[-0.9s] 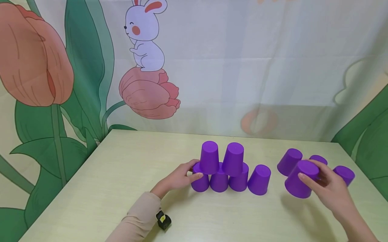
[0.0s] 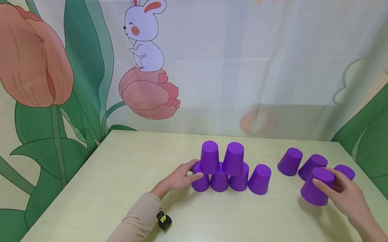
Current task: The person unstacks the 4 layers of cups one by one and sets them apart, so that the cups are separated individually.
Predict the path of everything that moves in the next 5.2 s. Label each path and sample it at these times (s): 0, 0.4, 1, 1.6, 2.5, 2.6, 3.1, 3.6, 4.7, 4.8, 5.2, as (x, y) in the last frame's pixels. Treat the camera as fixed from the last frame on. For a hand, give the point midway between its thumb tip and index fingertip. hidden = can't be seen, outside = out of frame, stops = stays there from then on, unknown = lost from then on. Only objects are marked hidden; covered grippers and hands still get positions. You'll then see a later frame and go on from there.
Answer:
purple plastic cup: (317, 186) (323, 190) (330, 196) (331, 194) (330, 197) stops
right hand: (308, 171) (313, 174) (320, 178) (321, 179) (325, 172) (323, 171) (311, 169) (298, 165) (267, 157) (264, 156) (254, 152)

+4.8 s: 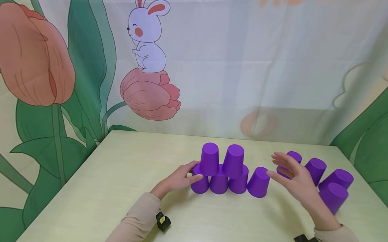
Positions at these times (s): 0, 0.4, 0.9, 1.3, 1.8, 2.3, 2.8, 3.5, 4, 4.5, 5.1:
purple plastic cup: (233, 161) (233, 161) (233, 161) (233, 161) (233, 162) (236, 161) (242, 162) (262, 166) (279, 168) (296, 168) (294, 174)
right hand: (264, 158) (254, 154) (242, 151) (234, 149) (230, 150) (233, 151) (240, 151) (258, 154) (274, 156) (290, 157) (288, 162)

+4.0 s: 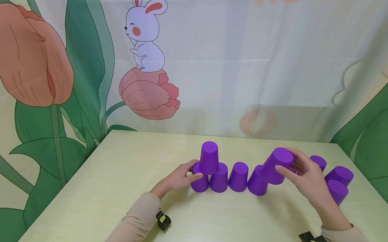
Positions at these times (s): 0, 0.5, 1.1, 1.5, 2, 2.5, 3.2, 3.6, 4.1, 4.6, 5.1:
purple plastic cup: (277, 166) (294, 166) (292, 172) (288, 175) stops
right hand: (273, 154) (289, 155) (288, 160) (284, 161) (285, 159) (278, 153) (251, 145) (237, 143) (222, 143) (213, 143) (207, 146)

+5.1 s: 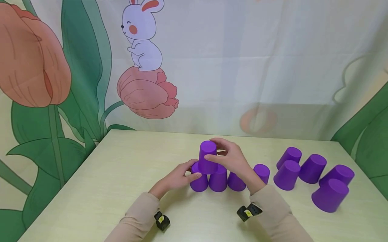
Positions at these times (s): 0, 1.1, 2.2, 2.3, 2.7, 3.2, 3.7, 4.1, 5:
purple plastic cup: (208, 157) (219, 162) (256, 172) (260, 174) (277, 178) (298, 183) (307, 184) (308, 182) (307, 180)
right hand: (206, 145) (217, 151) (252, 159) (256, 160) (274, 164) (295, 169) (300, 170) (301, 170) (302, 166)

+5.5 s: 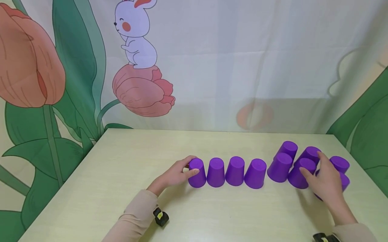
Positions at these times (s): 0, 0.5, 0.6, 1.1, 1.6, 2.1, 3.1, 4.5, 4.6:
purple plastic cup: (255, 173) (255, 173) (255, 173) (255, 173) (255, 173) (254, 174) (265, 180) (293, 190) (296, 191)
right hand: (301, 156) (288, 156) (284, 157) (264, 162) (254, 162) (252, 162) (263, 166) (290, 176) (293, 177)

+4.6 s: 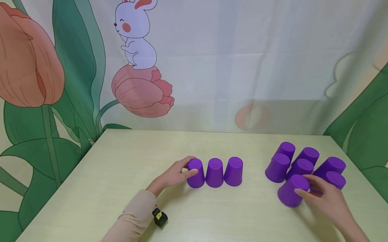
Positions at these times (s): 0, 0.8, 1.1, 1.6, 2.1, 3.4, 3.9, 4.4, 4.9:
purple plastic cup: (293, 190) (309, 197) stops
right hand: (290, 177) (304, 184) (306, 184) (307, 174) (291, 168) (250, 158) (239, 158) (231, 158) (233, 159)

